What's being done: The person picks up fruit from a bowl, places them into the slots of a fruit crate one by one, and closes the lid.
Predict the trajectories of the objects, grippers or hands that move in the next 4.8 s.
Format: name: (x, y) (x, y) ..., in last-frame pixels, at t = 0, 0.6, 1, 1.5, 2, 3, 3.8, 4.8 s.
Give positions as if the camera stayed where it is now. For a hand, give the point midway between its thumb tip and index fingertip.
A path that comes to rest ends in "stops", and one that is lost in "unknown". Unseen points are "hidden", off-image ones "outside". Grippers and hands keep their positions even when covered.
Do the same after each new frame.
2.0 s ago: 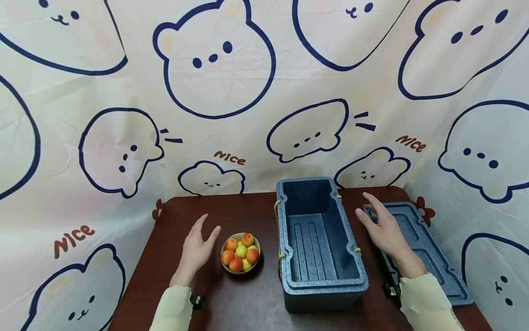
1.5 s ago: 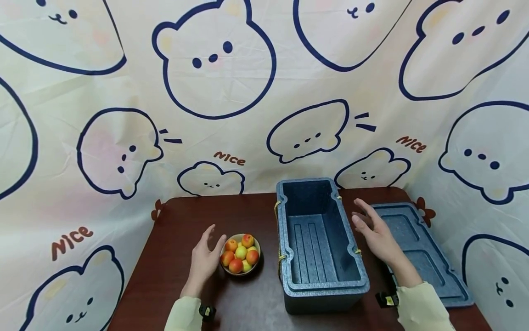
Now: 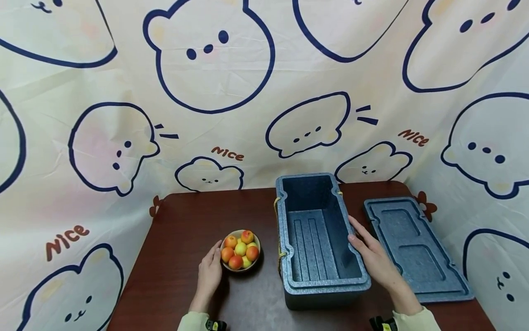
small orange-red apple: (227, 254) (226, 253) (226, 254) (222, 253) (214, 246) (216, 241) (218, 233) (224, 212)
left hand: (214, 244) (223, 247) (225, 250) (219, 248) (211, 243) (214, 238) (215, 232) (223, 210)

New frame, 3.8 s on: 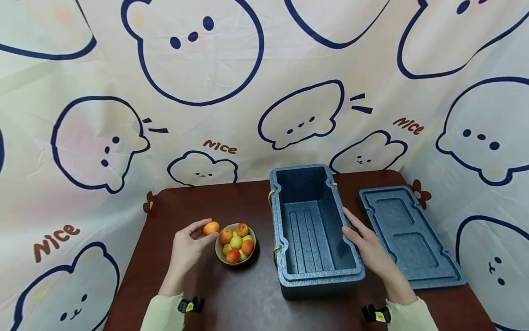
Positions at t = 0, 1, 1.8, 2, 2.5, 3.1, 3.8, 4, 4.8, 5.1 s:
small orange-red apple: (212, 228) (217, 207) (230, 194) (234, 192) (248, 186) (262, 179) (280, 171) (287, 168) (308, 172) (314, 181)
left hand: (210, 227) (216, 205) (230, 194) (234, 192) (248, 187) (264, 180) (283, 172) (289, 170) (311, 174) (317, 185)

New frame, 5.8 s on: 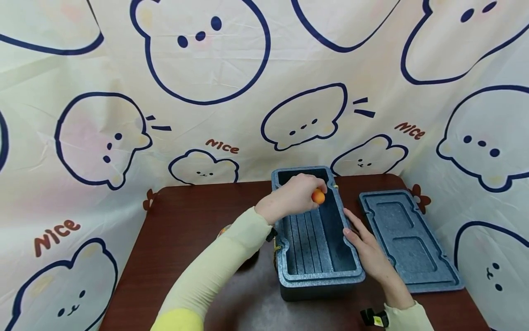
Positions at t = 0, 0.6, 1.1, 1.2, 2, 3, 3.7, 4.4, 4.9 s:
small orange-red apple: (318, 197) (316, 206) (317, 272) stops
left hand: (317, 200) (315, 209) (315, 211) (315, 212) (290, 192) (225, 199) (224, 231) (223, 234) (223, 237)

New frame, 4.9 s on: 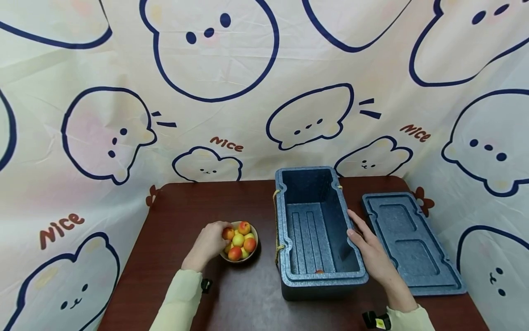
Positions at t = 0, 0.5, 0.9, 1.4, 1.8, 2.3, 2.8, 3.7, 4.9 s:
small orange-red apple: (228, 234) (226, 232) (225, 230) (225, 228) (225, 223) (228, 206) (235, 195) (251, 185) (270, 179)
left hand: (226, 235) (225, 232) (224, 229) (224, 228) (223, 223) (228, 206) (235, 196) (251, 186) (270, 181)

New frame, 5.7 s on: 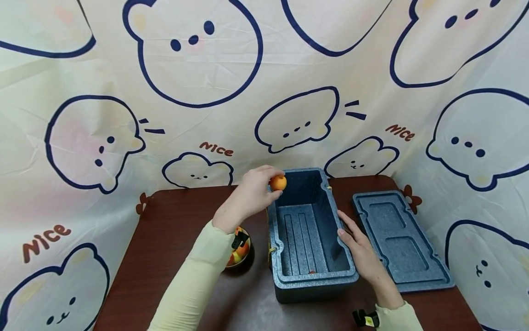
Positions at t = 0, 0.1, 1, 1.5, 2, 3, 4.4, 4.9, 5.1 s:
small orange-red apple: (279, 183) (280, 184) (301, 193) (306, 199) (306, 205) (285, 242) stops
left hand: (278, 185) (280, 185) (300, 196) (305, 201) (306, 207) (303, 214) (300, 208) (289, 197) (281, 192)

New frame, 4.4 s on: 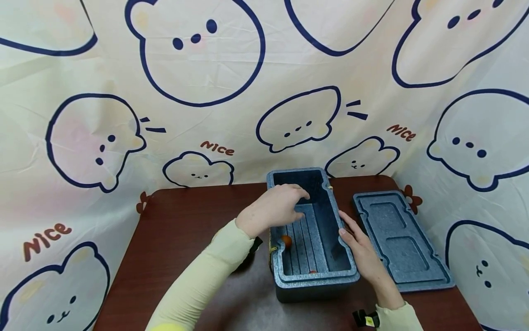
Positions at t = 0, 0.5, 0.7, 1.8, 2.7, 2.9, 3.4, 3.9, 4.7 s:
left hand: (301, 207) (290, 196) (282, 191) (230, 211) (234, 228) stops

